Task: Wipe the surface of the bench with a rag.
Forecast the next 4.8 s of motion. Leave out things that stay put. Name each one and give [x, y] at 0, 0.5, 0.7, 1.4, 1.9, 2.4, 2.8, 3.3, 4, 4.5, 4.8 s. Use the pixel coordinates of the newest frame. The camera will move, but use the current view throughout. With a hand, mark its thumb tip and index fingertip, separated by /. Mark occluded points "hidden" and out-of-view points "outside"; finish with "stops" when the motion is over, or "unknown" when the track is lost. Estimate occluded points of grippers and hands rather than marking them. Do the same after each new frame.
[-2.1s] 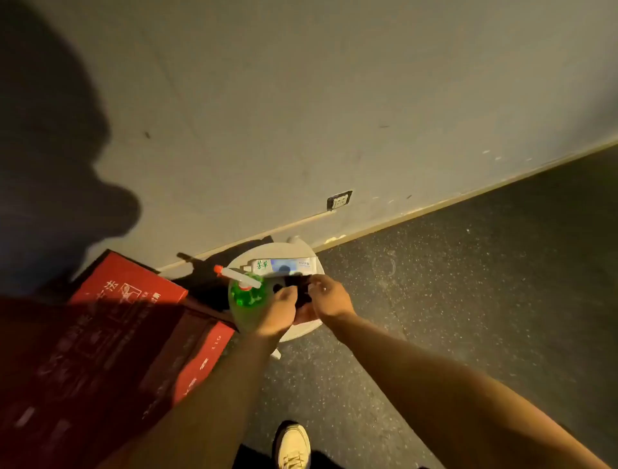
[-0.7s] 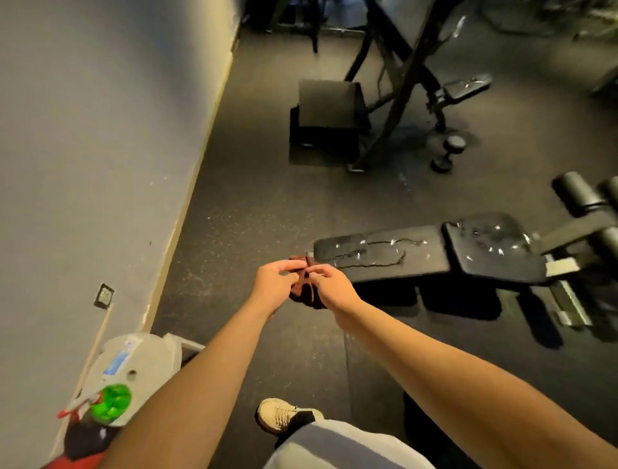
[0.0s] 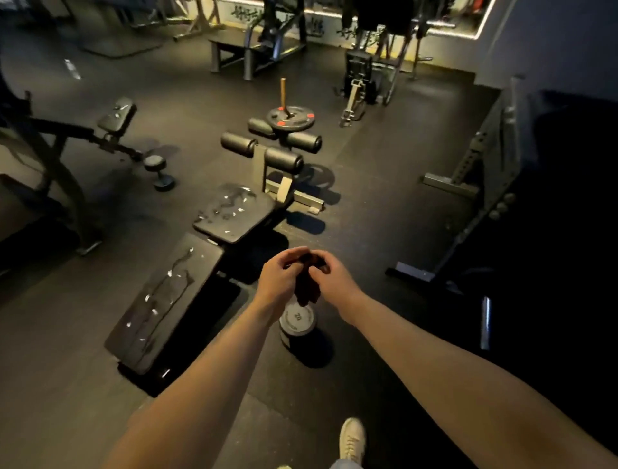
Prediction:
dark reddish-brown rag: [307, 277] [477, 244] [551, 232] outside outside outside [605, 101] [561, 96] [540, 90] stops
left hand: [300, 267]/[311, 251] [481, 230]/[481, 226] [550, 219]/[555, 216] outside outside outside [599, 99]/[604, 94] [554, 104]/[549, 101] [541, 94]/[535, 95] [547, 89]/[544, 89] [548, 88]/[544, 88]
right hand: [314, 269]/[310, 253] [489, 228]/[484, 219] [565, 221]/[556, 209] outside outside outside [610, 101]/[604, 94] [565, 103]/[555, 98] [544, 94]/[536, 94] [552, 83]/[544, 83] [553, 85]/[545, 87]

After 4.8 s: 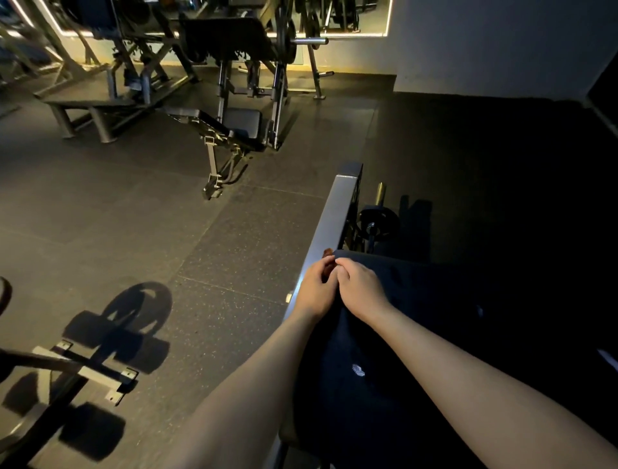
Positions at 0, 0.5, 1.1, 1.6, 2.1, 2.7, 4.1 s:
dark reddish-brown rag: [329, 263] [326, 273] [321, 282] [312, 303] [309, 356] [295, 415] [371, 435]
left hand: [338, 269]/[338, 259] [323, 274]/[324, 258] [323, 286]/[329, 274] [314, 320]/[328, 307] [303, 360]/[311, 340] [300, 427]/[294, 405] [335, 424]/[329, 395]
right hand: [344, 267]/[337, 260] [337, 275]/[335, 261] [332, 290]/[330, 272] [326, 323]/[319, 304] [329, 347]/[327, 322] [354, 422]/[340, 390] [375, 438]/[362, 413]

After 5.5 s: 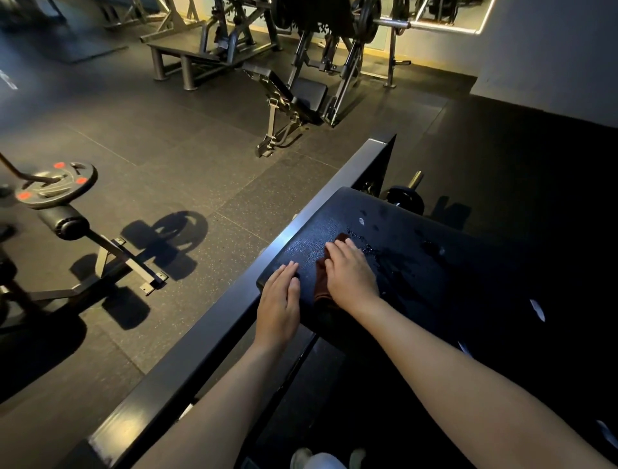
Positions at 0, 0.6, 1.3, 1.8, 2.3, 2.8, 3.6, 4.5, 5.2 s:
dark reddish-brown rag: [328, 273] [315, 257] [312, 279] [331, 264] [350, 256] [355, 251] [366, 224] [362, 214] [366, 195]
left hand: [294, 278]/[295, 264] [286, 275]/[283, 261] [298, 279]/[293, 266] [313, 267]/[308, 255] [325, 257]/[322, 245] [325, 254]/[325, 245] [333, 224]/[333, 217] [327, 223]/[327, 213] [329, 204]/[330, 200]
right hand: [329, 257]/[329, 243] [313, 250]/[308, 236] [316, 287]/[303, 274] [337, 262]/[330, 248] [355, 249]/[352, 232] [358, 244]/[361, 228] [370, 216]/[369, 203] [364, 211]/[365, 201] [350, 200]/[346, 195]

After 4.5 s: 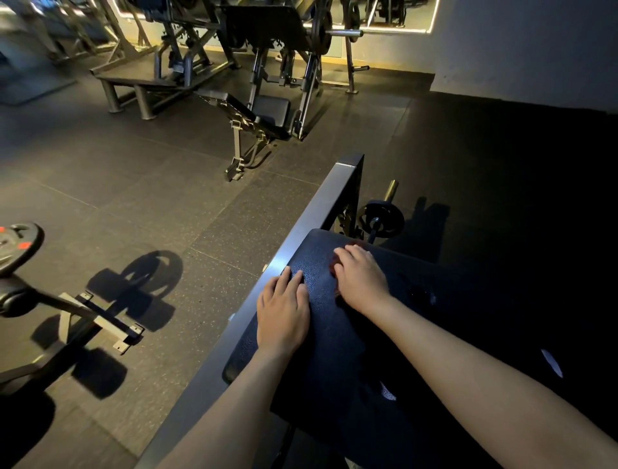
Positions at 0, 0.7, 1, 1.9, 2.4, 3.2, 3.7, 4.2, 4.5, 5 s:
dark reddish-brown rag: [338, 264] [339, 240] [313, 239] [332, 261] [341, 268] [359, 244] [332, 238] [338, 269] [345, 281] [271, 357]
left hand: [299, 285]/[297, 269] [299, 259]/[300, 251] [293, 258]/[302, 257] [304, 273]/[304, 267] [304, 284]/[307, 276] [314, 266]/[314, 254] [308, 260]/[311, 254] [309, 290]/[311, 282] [303, 329]/[302, 314] [275, 374]/[281, 350]
right hand: [339, 261]/[340, 248] [322, 250]/[318, 242] [308, 249]/[301, 246] [328, 264]/[323, 256] [332, 275]/[330, 263] [340, 251]/[337, 242] [318, 256]/[312, 247] [322, 293]/[319, 280] [341, 285]/[341, 270] [277, 352]/[271, 328]

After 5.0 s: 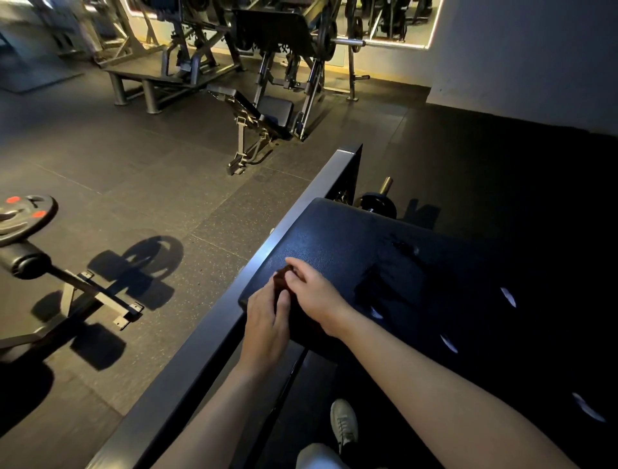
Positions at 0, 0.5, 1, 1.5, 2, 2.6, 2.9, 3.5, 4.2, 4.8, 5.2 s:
dark reddish-brown rag: [283, 278] [280, 284] [323, 307] [316, 329] [318, 320] [319, 321] [362, 347] [390, 332] [370, 311] [369, 329] [380, 303]
left hand: [286, 289]/[291, 275] [277, 299]/[281, 273] [331, 323]/[329, 306] [326, 341]/[323, 327] [332, 328]/[329, 312] [341, 323]/[331, 308] [384, 353]/[375, 330] [374, 320]/[374, 301] [358, 330]/[343, 315] [362, 350]/[350, 324] [362, 350]/[349, 328]
right hand: [288, 274]/[283, 259] [322, 311]/[319, 290] [349, 323]/[341, 312] [353, 343]/[342, 330] [360, 350]/[347, 334] [382, 347]/[370, 333] [402, 357]/[388, 337] [391, 342]/[375, 306] [376, 326]/[362, 325] [379, 346]/[359, 330] [382, 321]/[367, 302]

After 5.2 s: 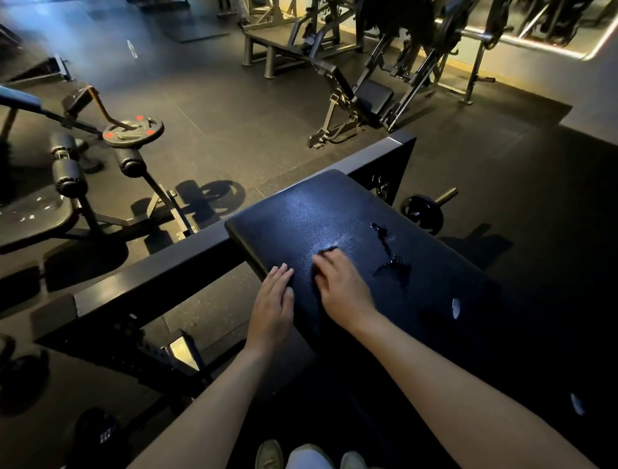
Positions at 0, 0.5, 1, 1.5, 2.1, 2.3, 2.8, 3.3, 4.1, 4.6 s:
dark reddish-brown rag: [324, 262] [330, 247] [320, 247] [273, 276] [282, 283] [278, 278] [294, 294] [287, 279] [326, 255] [378, 238]
left hand: [288, 288]/[290, 271] [284, 288]/[283, 263] [278, 290]/[280, 265] [281, 278]/[277, 248] [280, 289]/[285, 272] [267, 276]/[273, 261] [297, 302]/[300, 286] [282, 287]/[282, 271] [300, 260]/[308, 256] [327, 250]/[326, 237]
right hand: [318, 275]/[315, 257] [308, 256]/[308, 245] [317, 251]/[315, 241] [280, 261]/[277, 243] [301, 284]/[296, 268] [297, 287]/[295, 271] [312, 294]/[306, 278] [307, 297]/[305, 279] [322, 270]/[321, 247] [375, 248]/[384, 233]

